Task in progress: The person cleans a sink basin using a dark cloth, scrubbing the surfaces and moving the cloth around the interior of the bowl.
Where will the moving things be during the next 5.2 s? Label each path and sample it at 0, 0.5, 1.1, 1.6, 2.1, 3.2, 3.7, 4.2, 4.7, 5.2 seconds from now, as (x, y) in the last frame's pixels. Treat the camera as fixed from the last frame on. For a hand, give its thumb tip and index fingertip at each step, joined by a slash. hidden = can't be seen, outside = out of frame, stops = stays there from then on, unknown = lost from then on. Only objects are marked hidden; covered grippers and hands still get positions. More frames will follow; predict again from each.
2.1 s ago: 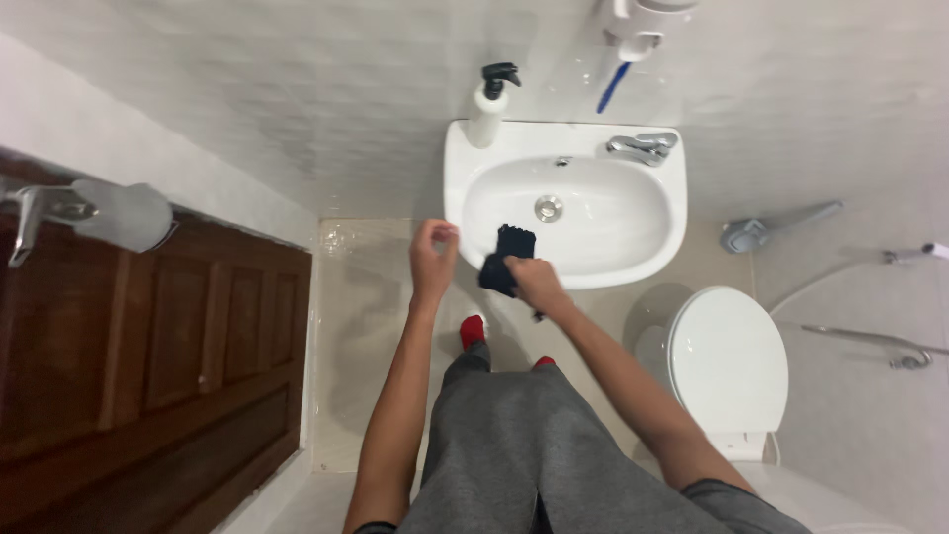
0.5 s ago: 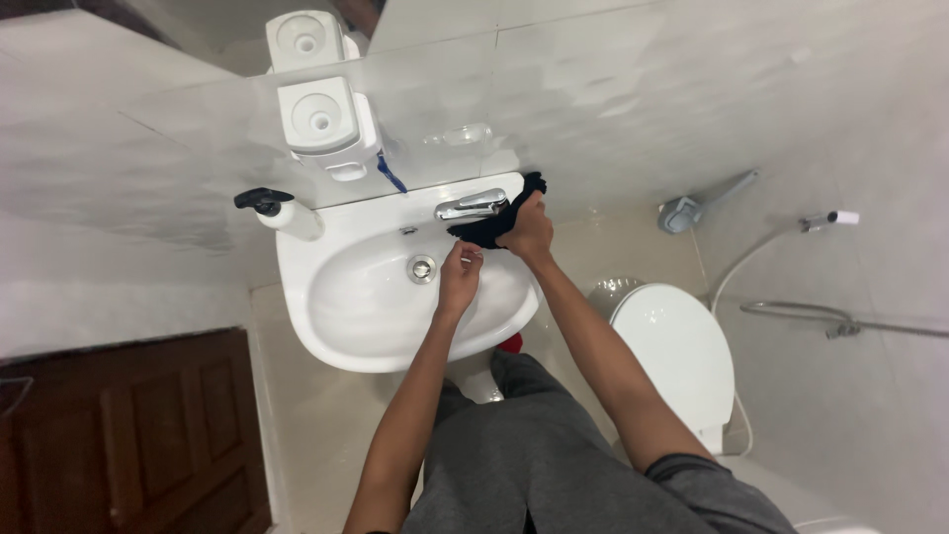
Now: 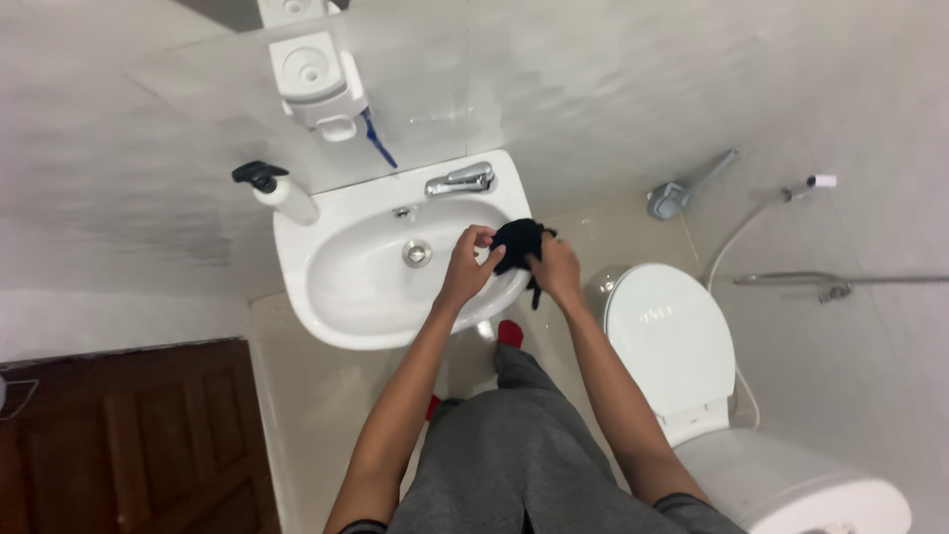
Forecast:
dark cleaning cloth: (517, 245) (485, 280) (522, 253) (518, 211) (514, 223) (510, 232) (514, 230) (503, 271) (505, 231) (497, 212)
left hand: (500, 249)/(490, 235) (477, 295)/(477, 255) (517, 229)/(513, 231) (478, 209)/(476, 209) (487, 234)/(483, 234) (486, 246)/(482, 253) (483, 252)/(483, 256) (481, 269)/(479, 271) (478, 247)/(475, 249) (482, 242)/(481, 242)
right hand: (519, 260)/(539, 245) (499, 276)/(500, 238) (530, 250)/(548, 236) (509, 218)/(539, 189) (500, 236)/(532, 214) (501, 251)/(533, 210) (504, 249)/(541, 208) (490, 268)/(526, 263) (495, 248)/(533, 207) (490, 240)/(524, 184)

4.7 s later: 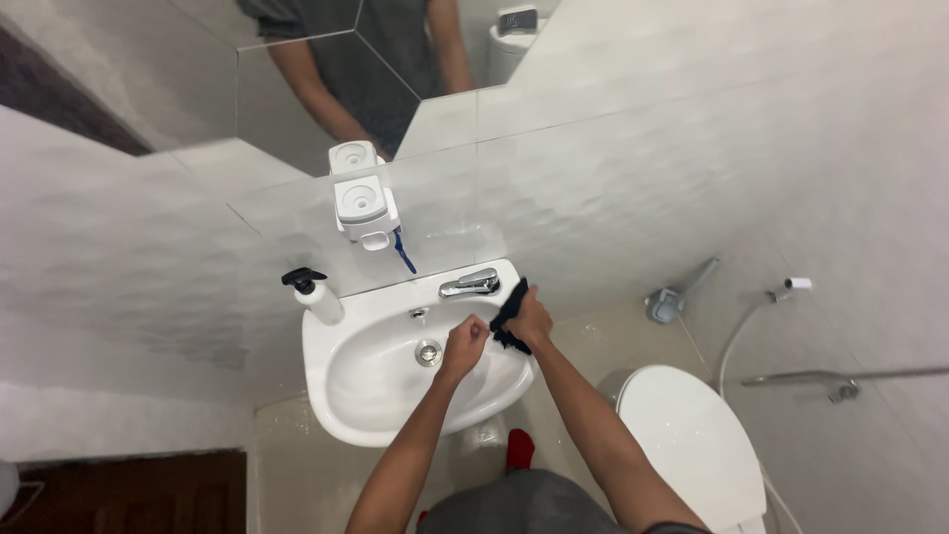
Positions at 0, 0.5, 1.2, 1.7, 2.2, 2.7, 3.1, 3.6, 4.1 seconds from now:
dark cleaning cloth: (510, 314) (502, 297) (525, 346) (512, 307) (508, 280) (511, 356) (439, 390) (461, 380) (515, 334)
left hand: (486, 329)/(483, 332) (490, 324)/(488, 324) (482, 361)/(479, 366) (485, 315)/(482, 319) (502, 307)/(496, 314) (465, 345)/(461, 347) (415, 371)/(412, 372) (436, 363)/(433, 363) (487, 328)/(483, 329)
right hand: (502, 330)/(534, 291) (497, 323)/(525, 271) (511, 344)/(548, 342) (507, 317)/(538, 287) (498, 307)/(532, 267) (498, 348)/(511, 350) (425, 379)/(437, 386) (450, 368)/(466, 380) (508, 336)/(528, 335)

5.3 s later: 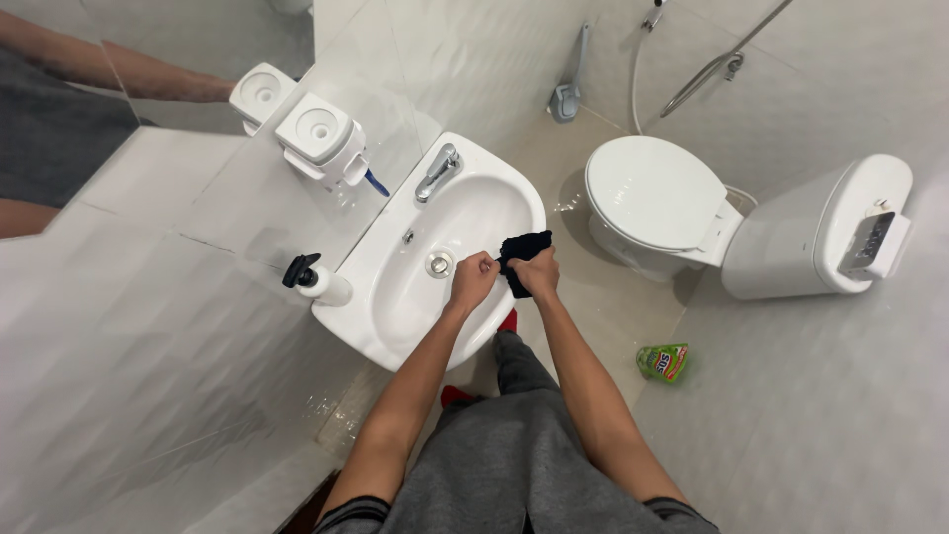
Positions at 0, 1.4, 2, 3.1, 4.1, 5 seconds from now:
dark cleaning cloth: (523, 258) (531, 231) (516, 260) (540, 211) (531, 235) (513, 181)
left hand: (497, 265)/(493, 271) (491, 258)/(488, 261) (483, 266)/(480, 271) (495, 247)/(492, 252) (500, 250)/(497, 254) (501, 224)/(499, 231)
right hand: (509, 264)/(542, 253) (520, 239)/(532, 229) (501, 263)/(530, 253) (531, 218)/(550, 189) (522, 237)/(527, 226) (514, 198)/(524, 157)

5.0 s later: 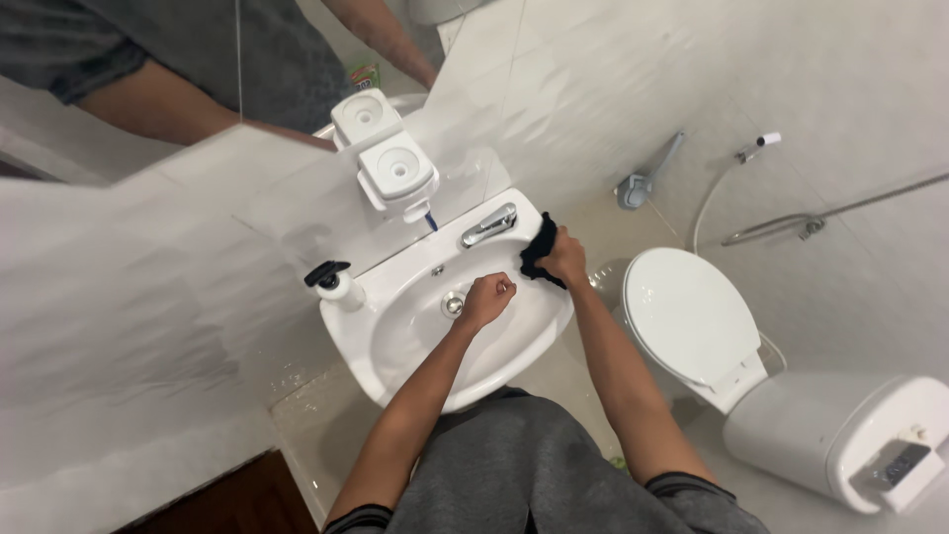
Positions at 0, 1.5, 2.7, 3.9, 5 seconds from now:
dark cleaning cloth: (540, 249) (528, 232) (460, 339) (451, 332) (447, 330)
left hand: (513, 288)/(508, 293) (516, 287)/(513, 291) (416, 341)/(380, 343) (397, 352)/(365, 340) (386, 360)/(354, 345)
right hand: (535, 266)/(559, 232) (527, 258)/(545, 204) (465, 352)/(454, 322) (455, 347)/(436, 324) (434, 340)/(419, 317)

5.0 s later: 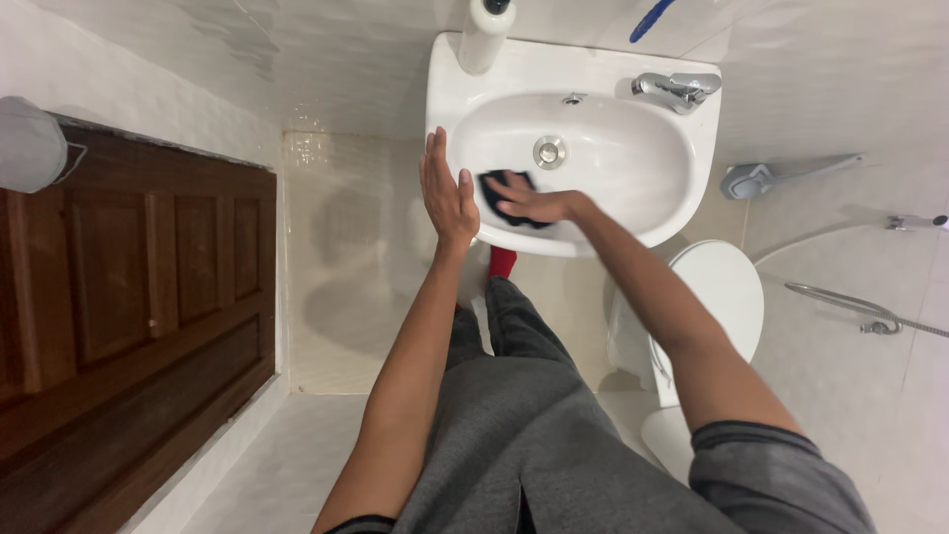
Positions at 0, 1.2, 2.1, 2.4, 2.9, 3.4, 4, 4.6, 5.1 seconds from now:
dark cleaning cloth: (512, 197) (525, 216) (489, 116) (532, 111) (493, 183) (486, 176) (480, 170) (517, 199) (509, 130)
left hand: (464, 169)/(440, 132) (464, 162)/(444, 126) (461, 156)/(442, 125) (464, 157)/(442, 124) (465, 167)/(445, 131) (464, 163)/(444, 129) (463, 161)/(446, 126) (508, 164)/(471, 128) (492, 177)/(462, 144)
right hand: (497, 196)/(493, 166) (511, 205)/(495, 207) (507, 101)/(527, 102) (570, 84)/(566, 91) (484, 185)/(488, 154) (478, 189)/(473, 163) (465, 178)/(468, 143) (500, 201)/(496, 181) (506, 115)/(506, 107)

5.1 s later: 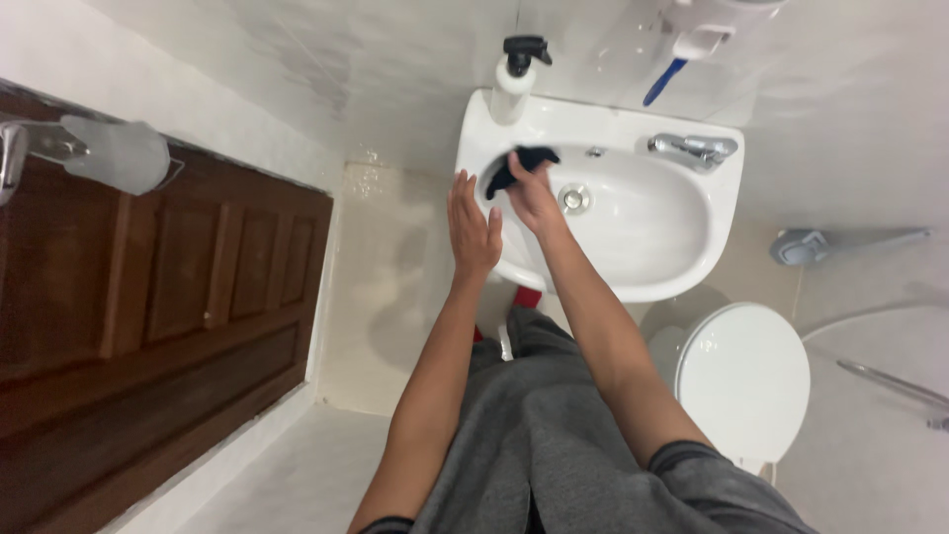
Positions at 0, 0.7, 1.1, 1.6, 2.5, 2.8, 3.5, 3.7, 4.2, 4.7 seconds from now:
dark cleaning cloth: (519, 168) (542, 216) (516, 230) (502, 217) (535, 238) (492, 230) (521, 254) (525, 239) (512, 226) (528, 243)
left hand: (494, 206)/(470, 176) (489, 204)/(461, 178) (481, 200)/(459, 175) (469, 206)/(449, 180) (470, 206)/(458, 183) (472, 207)/(463, 184) (477, 209)/(464, 182) (478, 208)/(471, 190) (481, 210)/(473, 190) (494, 209)/(471, 190)
right hand: (517, 154)/(518, 147) (546, 236)/(521, 200) (515, 247)/(497, 211) (489, 223)/(490, 195) (522, 257)/(505, 228) (477, 230)/(470, 205) (512, 251)/(503, 235) (512, 244)/(512, 222) (499, 232)/(501, 205) (510, 249)/(512, 224)

